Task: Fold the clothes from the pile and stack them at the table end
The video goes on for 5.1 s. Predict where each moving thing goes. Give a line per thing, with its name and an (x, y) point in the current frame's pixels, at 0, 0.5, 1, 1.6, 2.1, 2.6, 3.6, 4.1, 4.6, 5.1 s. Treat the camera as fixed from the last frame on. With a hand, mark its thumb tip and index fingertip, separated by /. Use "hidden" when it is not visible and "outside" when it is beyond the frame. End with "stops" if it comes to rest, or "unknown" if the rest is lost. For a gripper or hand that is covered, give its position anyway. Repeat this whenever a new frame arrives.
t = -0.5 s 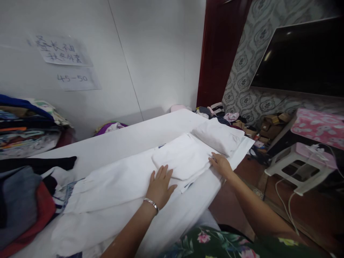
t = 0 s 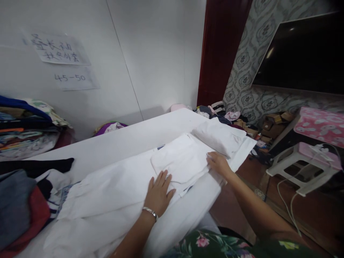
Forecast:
white jacket with denim hem: (141, 192) (140, 190) (139, 190) (137, 189) (137, 190) (137, 190) (143, 187) stops
left hand: (172, 188)/(172, 176) (172, 189)/(171, 176) (172, 189)/(171, 177) (170, 189)/(171, 177) (171, 189)/(171, 178) (170, 188)/(170, 179) (177, 169)/(169, 158) stops
right hand: (208, 158)/(206, 154) (184, 160)/(183, 152) (173, 152)/(174, 145) (165, 154)/(167, 147) (172, 147)/(174, 141) (173, 148)/(174, 141) (177, 157)/(176, 149) (192, 154)/(192, 146) (180, 143)/(182, 137) (173, 156)/(173, 148)

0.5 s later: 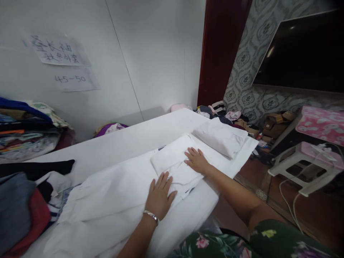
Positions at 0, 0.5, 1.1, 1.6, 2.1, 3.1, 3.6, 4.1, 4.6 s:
left hand: (173, 190)/(172, 177) (173, 190)/(173, 178) (172, 191)/(172, 179) (172, 191)/(172, 179) (171, 190)/(172, 180) (179, 170)/(170, 159) stops
right hand: (185, 161)/(184, 153) (174, 153)/(175, 145) (166, 155)/(168, 148) (173, 147)/(175, 142) (174, 149)/(175, 142) (178, 158)/(177, 150) (193, 154)/(193, 147) (181, 144)/(182, 137) (174, 157)/(174, 149)

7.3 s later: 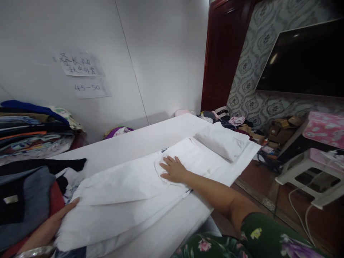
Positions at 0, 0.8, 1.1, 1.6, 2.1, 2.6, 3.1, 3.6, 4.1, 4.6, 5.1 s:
white jacket with denim hem: (141, 189) (156, 166) (170, 163) (184, 167) (183, 164) (183, 165) (183, 167) (183, 166) (149, 179) (142, 186) (141, 186)
left hand: (87, 197)/(88, 187) (145, 134)/(140, 134) (173, 130)/(170, 128) (195, 136)/(189, 136) (195, 157)/(190, 149) (193, 160)/(187, 153) (172, 154)/(167, 151) (161, 158)/(154, 161) (127, 163)/(117, 163) (156, 184)/(152, 172) (166, 192)/(161, 176)
right hand: (161, 176)/(160, 164) (162, 176)/(160, 165) (174, 152)/(170, 148) unknown

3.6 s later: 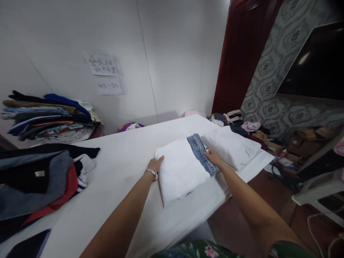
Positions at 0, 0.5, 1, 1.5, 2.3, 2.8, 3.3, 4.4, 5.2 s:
white jacket with denim hem: (184, 166) (150, 174) (142, 180) (142, 180) (148, 181) (149, 179) (147, 179) (150, 179) (143, 181)
left hand: (163, 156)/(157, 158) (132, 157)/(123, 155) (155, 181)/(153, 169) (164, 189)/(161, 173) (152, 177)/(149, 168) (137, 172)/(135, 166) (122, 172)/(117, 171) (147, 179)/(143, 169) unknown
right hand: (203, 152)/(204, 148) (178, 161)/(178, 157) (170, 166)/(173, 156) (155, 151)/(159, 143) (171, 148)/(174, 145) (169, 148)/(172, 143) (168, 151)/(172, 141) (168, 153)/(170, 144) (159, 159)/(160, 153)

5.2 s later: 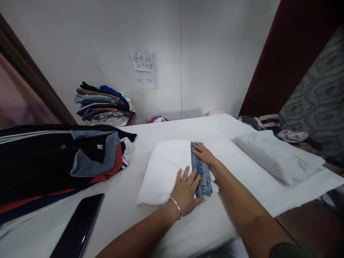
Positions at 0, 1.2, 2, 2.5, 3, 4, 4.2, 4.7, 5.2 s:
right hand: (191, 152)/(191, 146) (206, 188)/(212, 190) (212, 188)/(211, 186) (214, 188)/(213, 189) (213, 183)/(212, 181) (184, 183)/(183, 157) (188, 174)/(188, 156) unknown

